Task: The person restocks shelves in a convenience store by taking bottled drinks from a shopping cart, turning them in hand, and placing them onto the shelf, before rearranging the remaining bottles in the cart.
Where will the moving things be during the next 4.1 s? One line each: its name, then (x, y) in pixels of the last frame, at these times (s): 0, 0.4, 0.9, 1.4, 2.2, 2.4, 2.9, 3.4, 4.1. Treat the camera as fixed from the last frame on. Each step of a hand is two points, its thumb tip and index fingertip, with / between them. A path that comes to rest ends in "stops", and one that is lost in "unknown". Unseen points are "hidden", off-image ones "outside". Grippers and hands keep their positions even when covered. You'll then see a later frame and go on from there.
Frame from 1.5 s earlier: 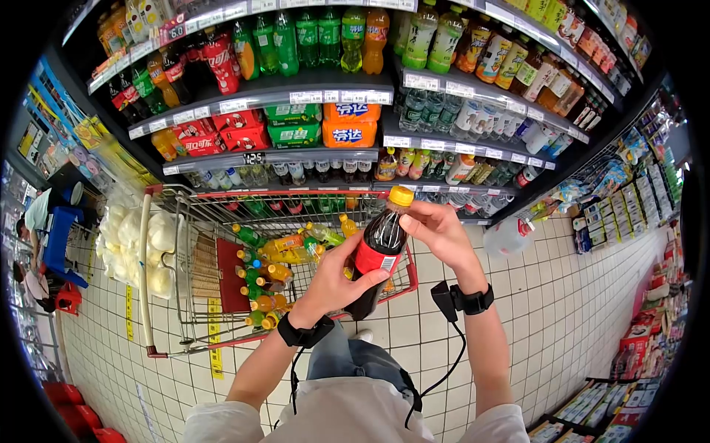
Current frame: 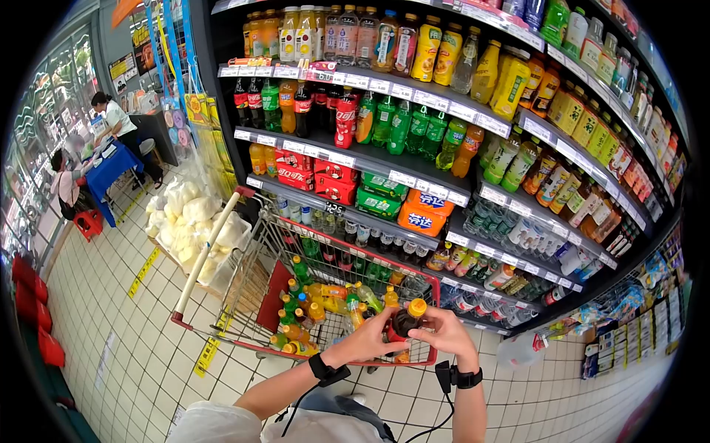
cola bottle with yellow cap and red label: (403, 324) (391, 313) (390, 322) (379, 316) (375, 324) (375, 325) (364, 320) (339, 330) (268, 354)
left hand: (408, 343)/(403, 308) (337, 313)/(334, 298) (323, 320)/(320, 315) (315, 318)/(311, 315) (318, 312)/(315, 310) (318, 313)/(315, 310) (310, 287)/(312, 286) (294, 293)/(297, 295) (242, 381)/(242, 378)
right hand: (409, 330)/(409, 308) (396, 306)/(400, 298) (391, 315)/(396, 307) (376, 319)/(383, 306) (369, 328)/(375, 315) (370, 327)/(377, 315) (362, 305)/(370, 305) (329, 267)/(328, 267) (280, 357)/(279, 362)

